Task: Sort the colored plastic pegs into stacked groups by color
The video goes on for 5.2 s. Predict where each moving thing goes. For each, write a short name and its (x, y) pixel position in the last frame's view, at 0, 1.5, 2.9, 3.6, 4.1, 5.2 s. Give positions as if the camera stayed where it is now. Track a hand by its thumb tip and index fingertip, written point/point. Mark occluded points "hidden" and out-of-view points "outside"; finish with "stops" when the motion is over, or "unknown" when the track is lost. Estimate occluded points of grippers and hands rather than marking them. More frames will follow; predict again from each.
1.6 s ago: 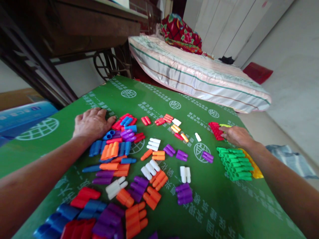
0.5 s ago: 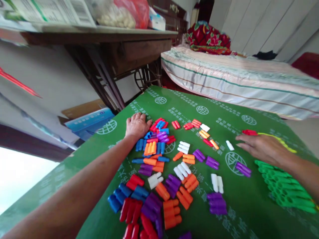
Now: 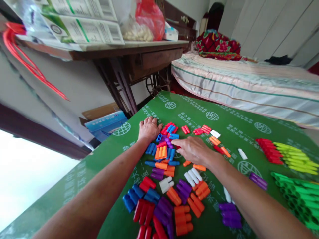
red peg block: hidden hidden (193, 153) (187, 150) (220, 153) (267, 152)
purple peg block: (169, 143) (184, 149) (182, 144) stops
left hand: (161, 124)/(157, 120) (162, 125)/(158, 121) (162, 124)/(158, 121) (165, 122)/(163, 123) (188, 143)/(187, 144) (162, 138)/(162, 132)
right hand: (179, 150)/(175, 148) (176, 164)/(169, 156) (195, 158)/(194, 154) (186, 153)/(189, 149) (224, 158)/(222, 155) unknown

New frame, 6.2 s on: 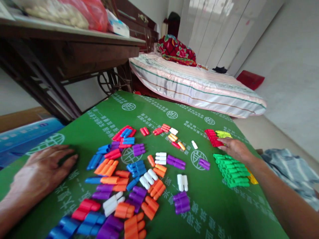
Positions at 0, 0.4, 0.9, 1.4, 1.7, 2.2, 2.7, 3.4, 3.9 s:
red peg block: outside outside outside outside outside outside outside (203, 185) (198, 190)
left hand: (75, 158)/(78, 156) (75, 159)/(76, 153) (75, 158)/(77, 154) (80, 153)/(78, 145) (90, 149)/(86, 144) (91, 152)/(88, 147) (91, 152)/(87, 147) (90, 151)/(85, 146) (87, 148)/(83, 143)
right hand: (219, 146)/(216, 141) (220, 146)/(216, 141) (222, 145)/(217, 140) (184, 184)/(180, 181) (155, 226)/(152, 221) outside outside (197, 184)/(201, 176) (208, 190)/(198, 179)

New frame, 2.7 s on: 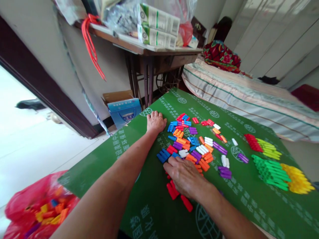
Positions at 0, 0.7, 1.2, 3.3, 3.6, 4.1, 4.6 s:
red peg block: (168, 175) (239, 165) (232, 167) (253, 142) stops
right hand: (175, 175)/(168, 173) (236, 160)/(237, 159) (243, 168)/(234, 160) (259, 144)/(251, 137) (260, 145)/(251, 139) (262, 144)/(252, 136) (249, 149)/(241, 143)

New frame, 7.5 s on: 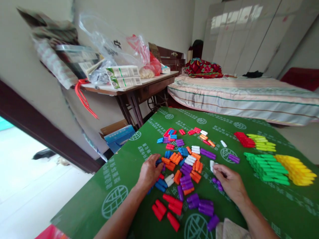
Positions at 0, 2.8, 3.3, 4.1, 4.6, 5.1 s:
single red peg: (206, 143) (244, 133) (243, 132) hidden hidden hidden
white peg block: (213, 167) (213, 167) (213, 167) (206, 174) (201, 175) (201, 175)
right hand: (214, 170)/(212, 169) (247, 133)/(241, 134) (246, 131)/(241, 132) (204, 167)/(202, 169) (215, 171)/(212, 170) (207, 182)/(204, 178)

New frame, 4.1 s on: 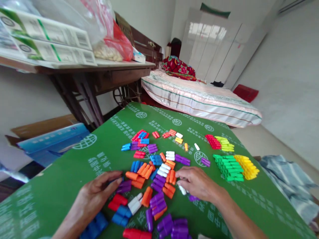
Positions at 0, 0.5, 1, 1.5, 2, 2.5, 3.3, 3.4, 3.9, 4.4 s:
purple peg block: (193, 198) (193, 198) (189, 197) (191, 201) hidden hidden (184, 206) stops
purple peg block: (180, 228) (180, 228) (180, 228) (180, 228) (180, 228) (195, 218) (217, 201) (224, 200) (221, 200) (221, 200)
left hand: (123, 179)/(123, 175) (122, 185)/(124, 180) (120, 187)/(124, 183) (122, 189)/(125, 187) (123, 186)/(125, 183) (125, 186)/(124, 179) stops
right hand: (180, 182)/(177, 185) (191, 185)/(188, 183) (182, 200)/(179, 194) (182, 203)/(178, 196) (183, 216)/(179, 211) (174, 232)/(175, 237) (220, 197)/(217, 195) (224, 195)/(223, 194) (234, 201)/(229, 199) (194, 215)/(187, 204)

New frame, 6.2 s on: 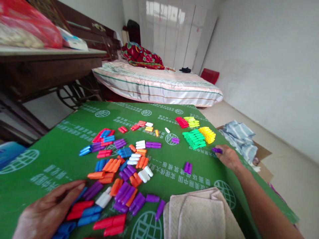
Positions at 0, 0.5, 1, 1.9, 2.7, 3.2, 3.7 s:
purple peg block: (188, 168) (188, 168) (188, 168) (189, 171) (222, 157) stops
right hand: (218, 153)/(214, 150) (217, 153)/(215, 146) (217, 152)/(216, 145) (193, 175)/(185, 171) (224, 161)/(223, 151) (224, 159)/(225, 151) (223, 158)/(224, 152)

